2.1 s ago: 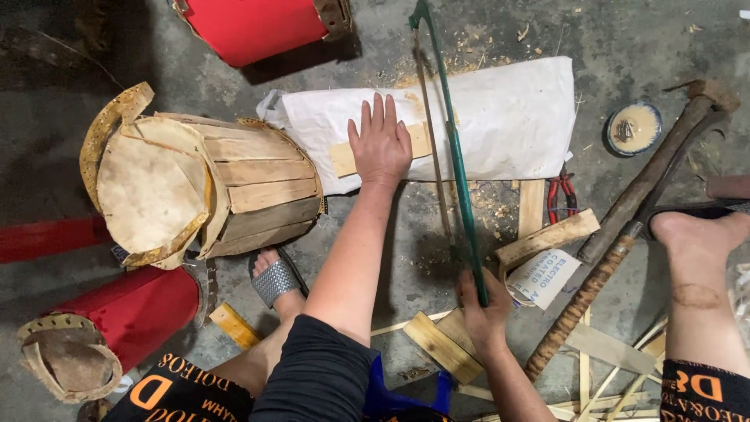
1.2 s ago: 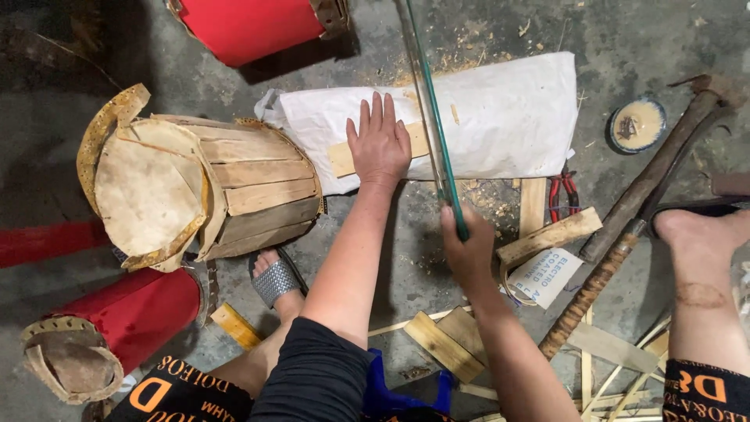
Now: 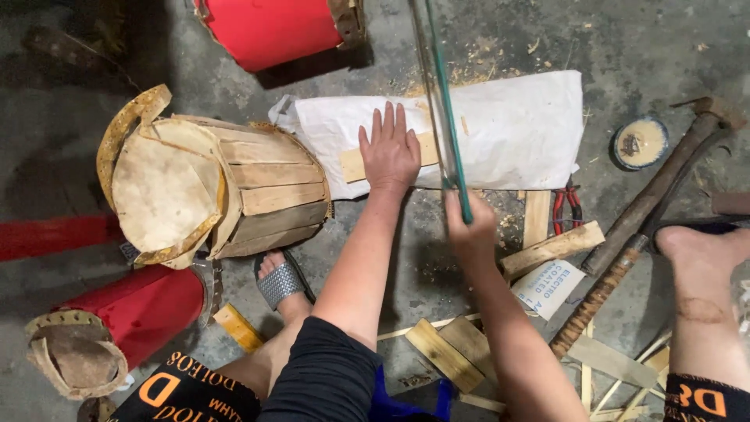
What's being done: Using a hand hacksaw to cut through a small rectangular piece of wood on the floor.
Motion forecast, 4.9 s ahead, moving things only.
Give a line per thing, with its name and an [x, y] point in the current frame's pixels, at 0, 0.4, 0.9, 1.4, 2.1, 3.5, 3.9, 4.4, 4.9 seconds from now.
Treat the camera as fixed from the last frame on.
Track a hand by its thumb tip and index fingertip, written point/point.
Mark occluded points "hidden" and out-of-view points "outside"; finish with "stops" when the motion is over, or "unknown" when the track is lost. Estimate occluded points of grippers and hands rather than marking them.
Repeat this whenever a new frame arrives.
green-framed hacksaw: [443, 84] [459, 180] [456, 158] [446, 104] [451, 116] [457, 175] [442, 102] [438, 79] [442, 101]
right hand: [450, 190]/[449, 216] [462, 306]/[465, 316] [464, 284]/[462, 292] [452, 211]/[450, 235] [452, 229]/[454, 245] [463, 301]/[465, 308] [448, 208]/[450, 236] [443, 180]/[443, 212] [451, 209]/[451, 231]

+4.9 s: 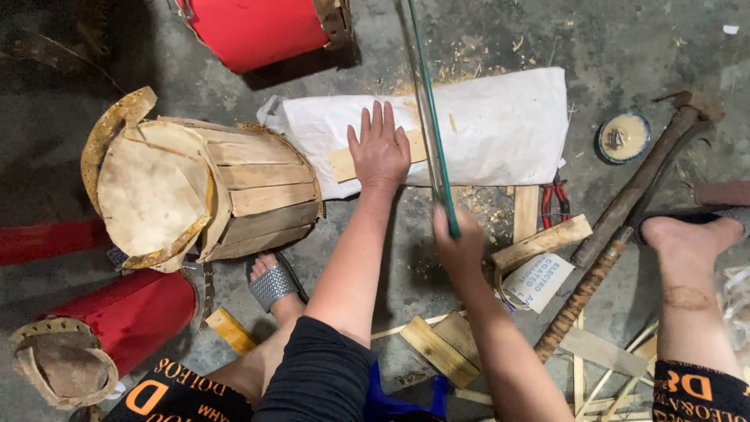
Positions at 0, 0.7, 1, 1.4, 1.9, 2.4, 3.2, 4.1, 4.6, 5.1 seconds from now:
green-framed hacksaw: [429, 100] [424, 80] [446, 175] [423, 100] [423, 73] [438, 115] [431, 88] [444, 182] [446, 159] [434, 97]
right hand: [440, 208]/[441, 230] [433, 186]/[432, 217] [459, 300]/[458, 307] [435, 206]/[439, 232] [432, 174]/[430, 203] [444, 227]/[445, 245] [440, 194]/[440, 221] [451, 300]/[450, 316] [454, 284]/[452, 293] [444, 208]/[442, 234]

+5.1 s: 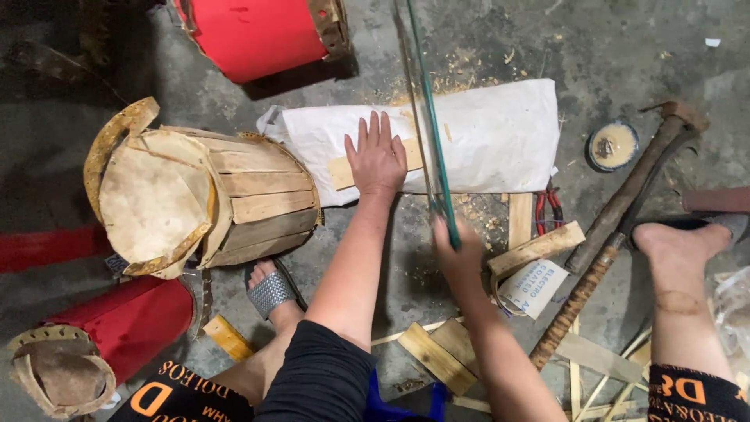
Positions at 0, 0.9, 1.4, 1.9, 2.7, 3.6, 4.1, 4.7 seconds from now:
green-framed hacksaw: [429, 109] [441, 160] [441, 186] [434, 110] [439, 192] [419, 97] [422, 111] [424, 101]
right hand: [441, 216]/[440, 242] [451, 280]/[450, 291] [451, 304]/[453, 312] [444, 221]/[450, 247] [452, 310]/[454, 320] [430, 200]/[431, 229] [436, 216]/[440, 244] [437, 202]/[439, 234]

